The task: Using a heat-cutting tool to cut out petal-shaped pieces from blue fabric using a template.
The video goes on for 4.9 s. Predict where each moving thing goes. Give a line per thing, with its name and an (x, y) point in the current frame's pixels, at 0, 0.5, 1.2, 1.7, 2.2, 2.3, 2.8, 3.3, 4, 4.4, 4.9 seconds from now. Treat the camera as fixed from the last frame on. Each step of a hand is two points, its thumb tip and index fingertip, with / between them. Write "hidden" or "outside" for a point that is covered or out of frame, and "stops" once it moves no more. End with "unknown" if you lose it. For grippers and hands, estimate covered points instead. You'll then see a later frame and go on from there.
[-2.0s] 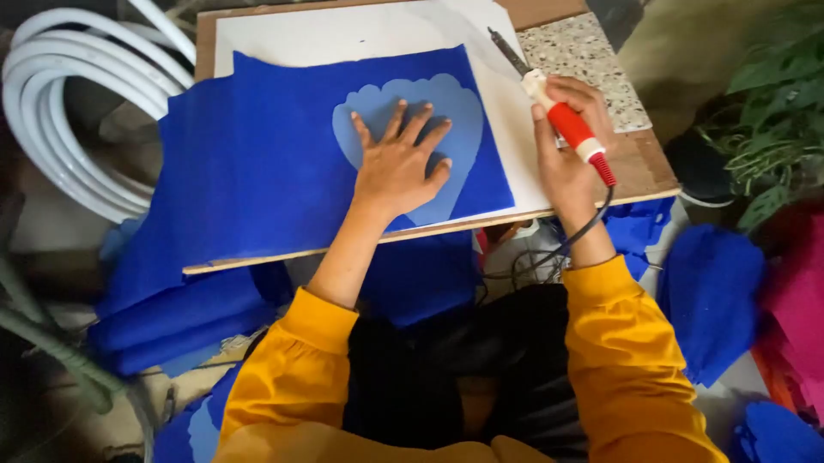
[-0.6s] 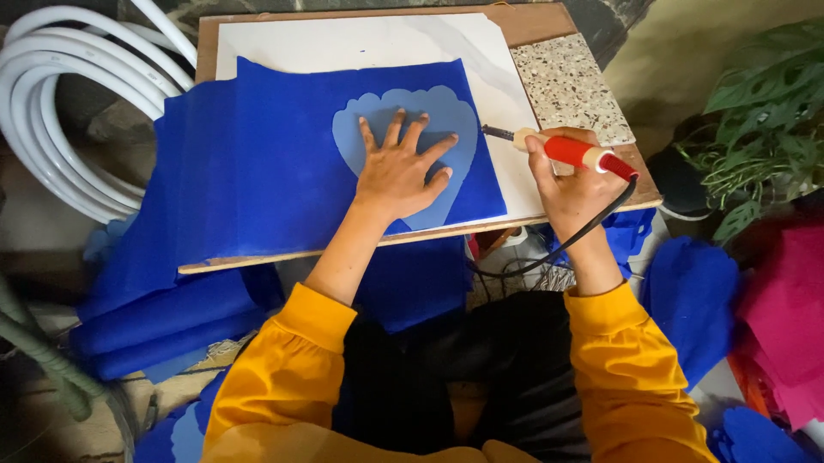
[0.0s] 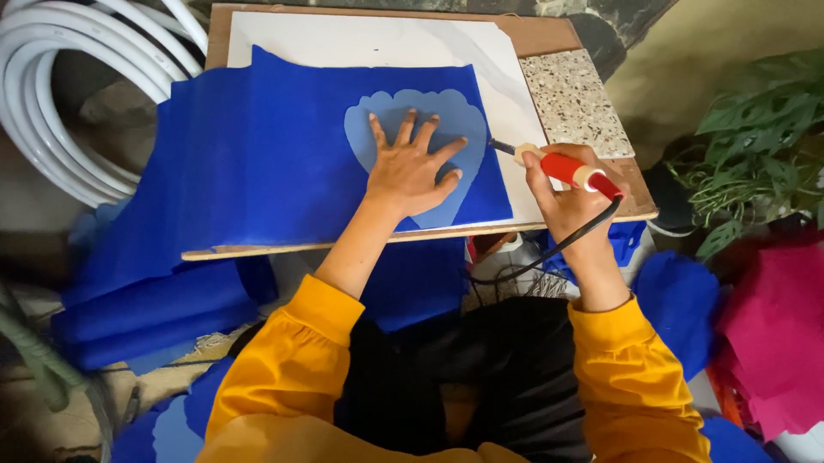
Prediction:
red and cream heat-cutting tool: (556, 165) (548, 178) (539, 197) (537, 210) (533, 228) (533, 230) (535, 248) (529, 264) (533, 234) (520, 225) (598, 206)
right hand: (524, 153)/(546, 153) (515, 164)/(537, 166) (505, 180)/(531, 184) (496, 197)/(524, 196) (493, 216)/(522, 212) (494, 219)/(521, 215) (497, 238)/(520, 235) (490, 253)/(515, 252) (544, 230)/(526, 235) (497, 223)/(508, 211) (566, 191)/(570, 174)

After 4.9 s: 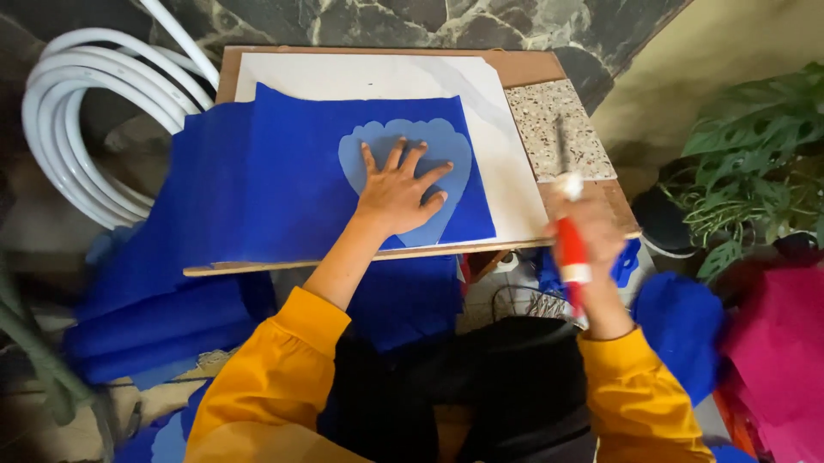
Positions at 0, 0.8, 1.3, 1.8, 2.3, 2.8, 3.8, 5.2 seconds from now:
red and cream heat-cutting tool: (568, 229) (569, 180) (560, 202) (555, 196) (551, 183) (547, 178) (533, 160) (513, 142)
right hand: (538, 215)/(541, 199) (533, 173)/(562, 166) (524, 194)/(542, 192) (519, 189)/(532, 187) (516, 174)/(542, 169) (514, 176)/(542, 170) (504, 159)/(530, 153) (480, 138)/(500, 134)

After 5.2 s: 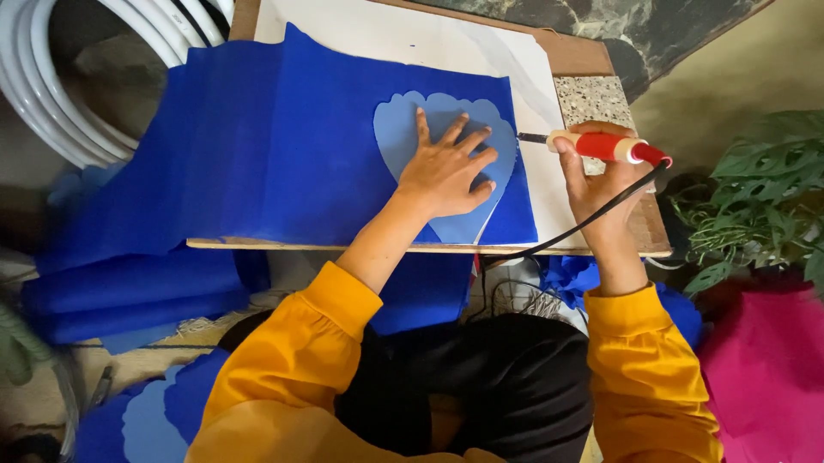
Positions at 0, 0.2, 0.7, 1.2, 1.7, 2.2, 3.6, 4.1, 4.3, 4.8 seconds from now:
red and cream heat-cutting tool: (591, 145) (600, 143) (635, 100) (633, 104) (630, 102) (634, 112) (620, 143) (616, 153) (633, 147) (599, 117)
left hand: (487, 185)/(496, 159) (487, 184)/(496, 158) (489, 188)/(497, 141) stops
right hand: (554, 134)/(577, 133) (570, 136)/(595, 132) (607, 88)/(615, 88) (610, 91)/(610, 94) (608, 91)/(609, 94) (609, 97)/(611, 104) (591, 127)/(606, 127) (583, 137)/(601, 138) (596, 130)/(609, 133) (565, 109)/(588, 109)

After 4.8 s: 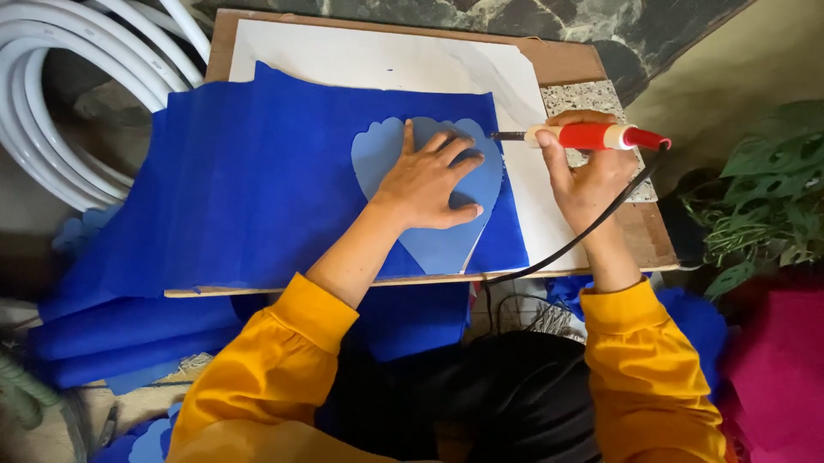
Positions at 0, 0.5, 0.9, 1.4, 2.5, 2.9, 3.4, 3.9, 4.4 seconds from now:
red and cream heat-cutting tool: (577, 135) (567, 133) (558, 122) (544, 113) (523, 105) (533, 100) (527, 102) (517, 106) (512, 105)
right hand: (541, 129)/(565, 127) (534, 126)/(557, 121) (523, 118)/(545, 112) (510, 110)/(529, 104) (490, 103)/(510, 94) (495, 98)/(514, 92) (497, 99)/(518, 92) (485, 101)/(505, 96) (479, 99)/(500, 95)

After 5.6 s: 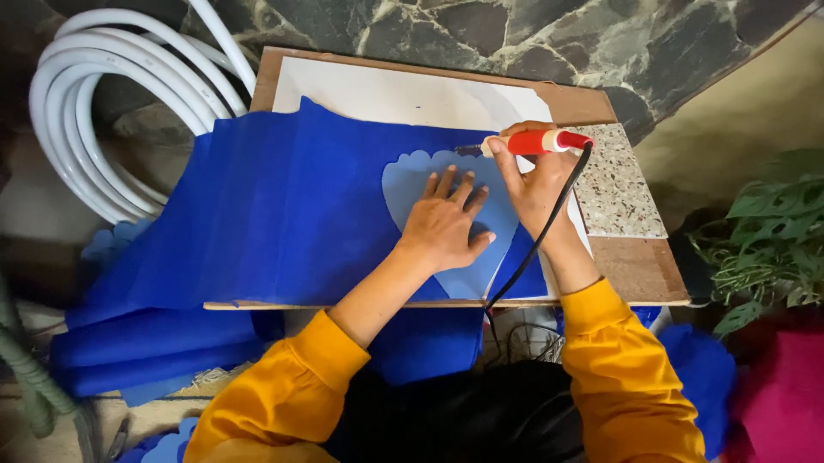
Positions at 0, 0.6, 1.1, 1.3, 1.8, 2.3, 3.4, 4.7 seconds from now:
red and cream heat-cutting tool: (521, 143) (509, 141) (501, 145) (501, 148) (489, 146) (475, 145) (463, 144) (450, 154)
left hand: (490, 235)/(483, 193) (489, 236)/(475, 190) (489, 235)/(472, 191) (487, 235)/(471, 192) (474, 235)/(462, 198) (468, 233)/(465, 200) (467, 235)/(445, 193) (466, 236)/(442, 192)
right hand: (486, 137)/(507, 130) (477, 136)/(498, 130) (469, 140)/(491, 135) (468, 143)/(490, 141) (451, 142)/(473, 136) (441, 139)/(462, 132) (429, 138)/(451, 132) (413, 150)/(438, 147)

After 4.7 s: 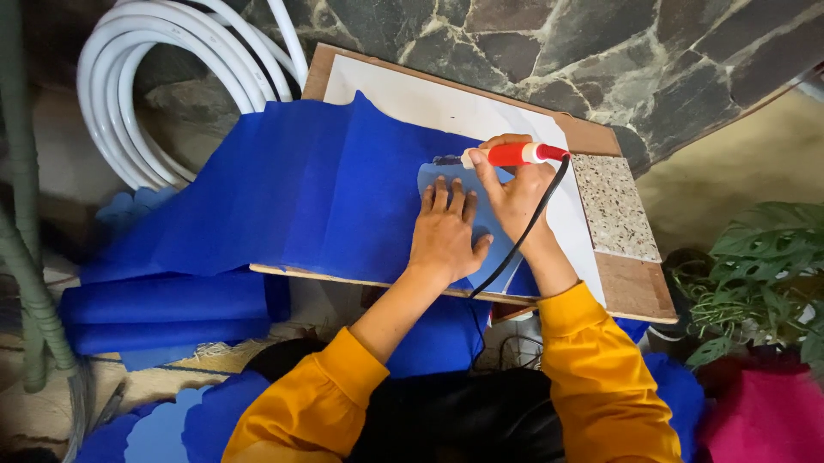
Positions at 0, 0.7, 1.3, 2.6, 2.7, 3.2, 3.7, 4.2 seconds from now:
red and cream heat-cutting tool: (501, 156) (494, 157) (496, 164) (508, 168) (510, 169) (514, 180) (523, 190) (533, 201)
left hand: (490, 237)/(471, 195) (490, 237)/(471, 198) (487, 231)/(469, 197) (483, 266)/(472, 245) (482, 269)/(471, 245) (485, 269)/(469, 253) stops
right hand: (469, 148)/(490, 148) (462, 151)/(483, 148) (461, 159)/(482, 159) (479, 164)/(497, 163) (478, 166)/(497, 164) (484, 176)/(502, 174) (492, 189)/(507, 186) (500, 199)/(518, 196)

